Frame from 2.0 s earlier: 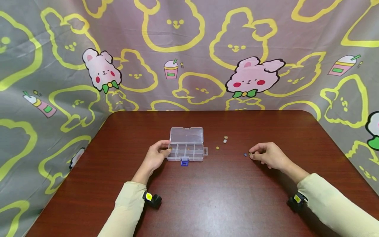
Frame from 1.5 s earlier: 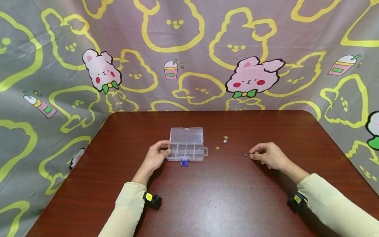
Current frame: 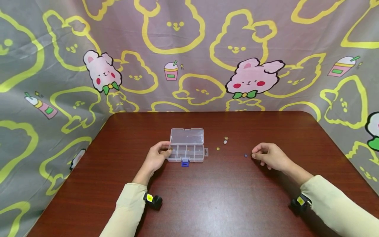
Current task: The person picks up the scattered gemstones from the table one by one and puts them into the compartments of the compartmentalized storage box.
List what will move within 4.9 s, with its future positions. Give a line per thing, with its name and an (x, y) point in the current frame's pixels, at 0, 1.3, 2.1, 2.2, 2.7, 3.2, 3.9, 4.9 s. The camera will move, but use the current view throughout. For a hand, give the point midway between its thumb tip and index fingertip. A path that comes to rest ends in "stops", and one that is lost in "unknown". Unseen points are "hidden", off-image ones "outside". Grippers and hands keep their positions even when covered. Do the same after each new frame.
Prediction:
right hand: (254, 156) (239, 153) (226, 150) (224, 150) (213, 149) (206, 146) (199, 146) (207, 149)

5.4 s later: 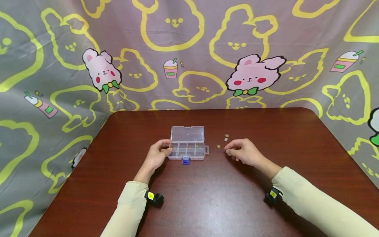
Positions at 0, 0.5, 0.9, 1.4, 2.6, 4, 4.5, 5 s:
right hand: (227, 153) (242, 159) (249, 159) (250, 154) (247, 154) (247, 154) (241, 155) (234, 155)

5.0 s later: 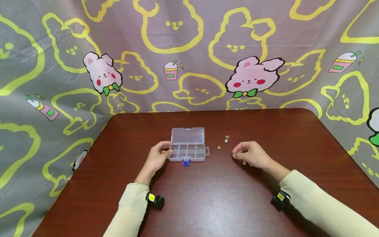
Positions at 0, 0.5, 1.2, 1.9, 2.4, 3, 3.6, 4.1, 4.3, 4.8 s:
right hand: (234, 156) (225, 156) (213, 155) (202, 153) (193, 153) (184, 152) (176, 153) (171, 153) stops

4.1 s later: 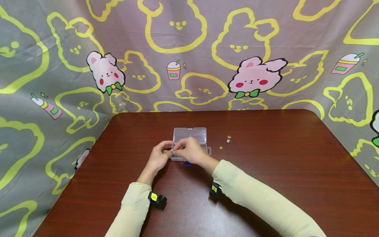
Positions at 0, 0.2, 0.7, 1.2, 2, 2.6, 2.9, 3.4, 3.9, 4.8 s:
right hand: (174, 153) (173, 153) (173, 153) (180, 152) (213, 150) (224, 152) (225, 150) (221, 149) (221, 149) (221, 152)

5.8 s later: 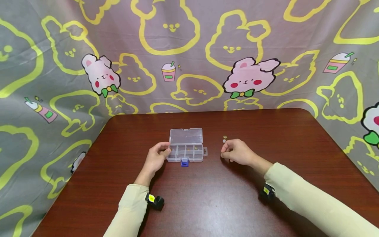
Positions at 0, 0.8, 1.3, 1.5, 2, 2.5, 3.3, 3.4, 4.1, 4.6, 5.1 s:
right hand: (222, 155) (219, 153) (213, 153) (211, 153) (203, 153) (195, 153) (184, 153) (183, 153) (179, 152) (180, 152) (192, 148)

